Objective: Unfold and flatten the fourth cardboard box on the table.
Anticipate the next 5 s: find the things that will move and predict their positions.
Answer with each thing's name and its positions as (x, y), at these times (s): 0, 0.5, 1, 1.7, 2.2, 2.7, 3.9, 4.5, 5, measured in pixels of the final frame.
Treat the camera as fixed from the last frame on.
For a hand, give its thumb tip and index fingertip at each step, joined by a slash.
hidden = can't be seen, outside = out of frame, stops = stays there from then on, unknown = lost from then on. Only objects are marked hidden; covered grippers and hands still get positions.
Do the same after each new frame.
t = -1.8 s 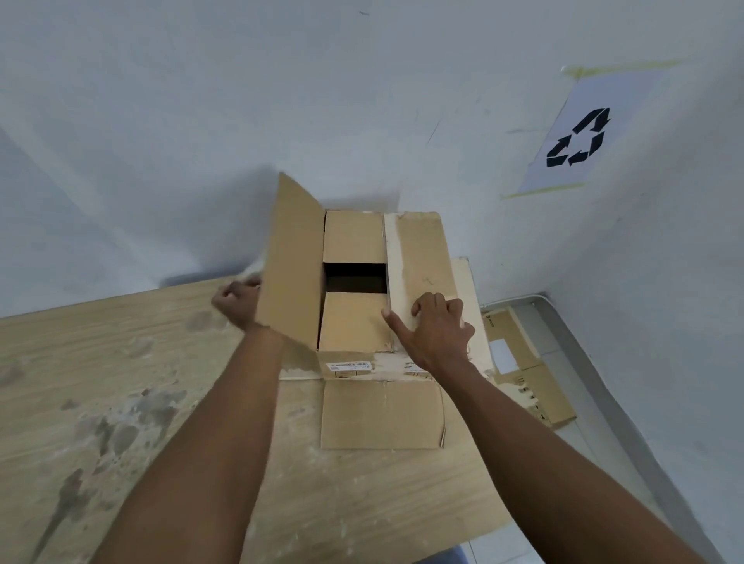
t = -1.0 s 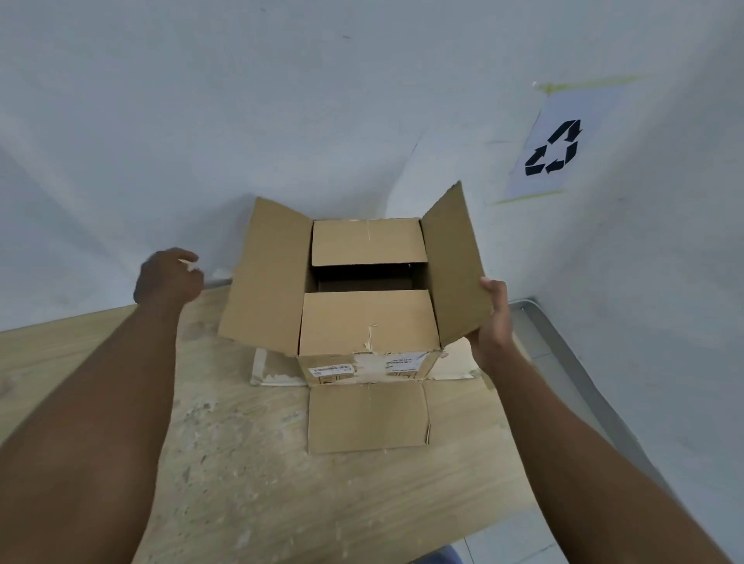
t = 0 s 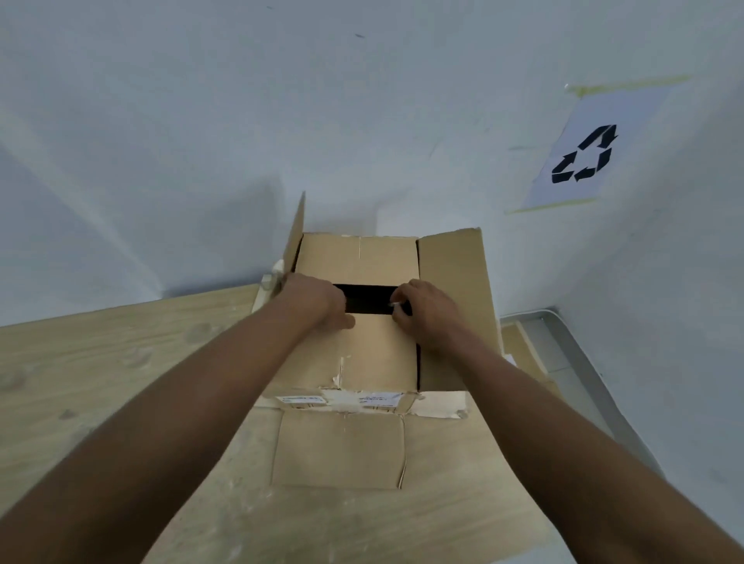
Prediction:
brown cardboard box with white labels: (355, 337) (331, 343) (325, 340) (333, 351) (328, 349) (318, 364) (307, 379) (310, 386) (305, 355)
left hand: (351, 319)/(328, 309) (318, 350)/(293, 331) (308, 400)/(311, 385) (255, 304)/(242, 248) (249, 307)/(212, 260) (280, 331)/(296, 291) (283, 264)/(291, 298) (311, 299)/(313, 290) (291, 247)/(301, 242)
right hand: (398, 304)/(393, 297) (347, 290)/(357, 291) (324, 233)/(337, 230) (380, 273)/(408, 223) (433, 273)/(463, 279) (418, 258)/(406, 259) (326, 289)/(330, 271) (320, 295)/(329, 253) (403, 330)/(419, 354)

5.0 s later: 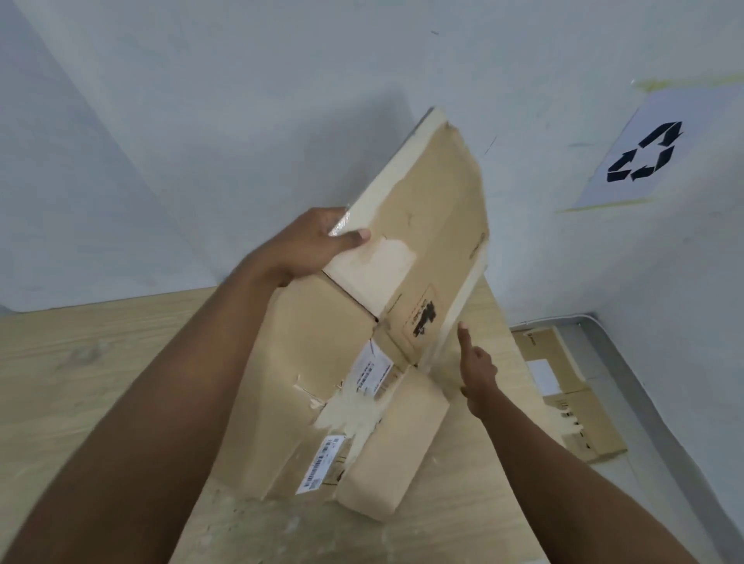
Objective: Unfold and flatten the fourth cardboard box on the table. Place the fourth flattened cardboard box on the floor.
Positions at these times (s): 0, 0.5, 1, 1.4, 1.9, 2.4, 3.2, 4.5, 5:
brown cardboard box with white labels: (378, 335) (372, 339) (367, 390) (365, 391) (365, 390) (365, 386) (366, 382) (367, 387) (369, 389)
left hand: (370, 231)/(376, 227) (297, 254)/(305, 254) (293, 345)/(282, 340) (365, 438)/(339, 392) (364, 440)/(341, 392) (360, 400)/(344, 374) (359, 324)/(337, 298) (298, 351)/(270, 350) (299, 343)/(290, 341)
right hand: (460, 320)/(469, 347) (477, 315)/(452, 323) (447, 359)/(474, 349) (377, 455)/(405, 411) (374, 457)/(405, 405) (377, 415)/(400, 381) (367, 326)/(392, 296) (440, 346)/(464, 352) (440, 342)/(449, 338)

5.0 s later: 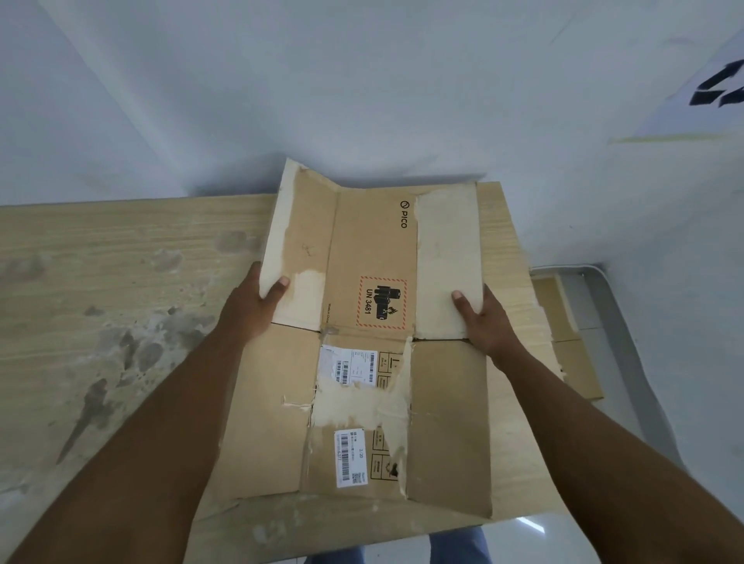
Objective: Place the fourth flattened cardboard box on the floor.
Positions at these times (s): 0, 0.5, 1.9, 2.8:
brown cardboard box with white labels: (366, 335) (544, 367) (588, 352) (536, 344)
left hand: (285, 277)/(274, 273) (466, 288)/(447, 280) (548, 340)/(531, 331) (507, 333)/(487, 330)
right hand: (454, 289)/(463, 284) (658, 336)/(660, 323) (625, 338)/(623, 325) (564, 325)/(575, 324)

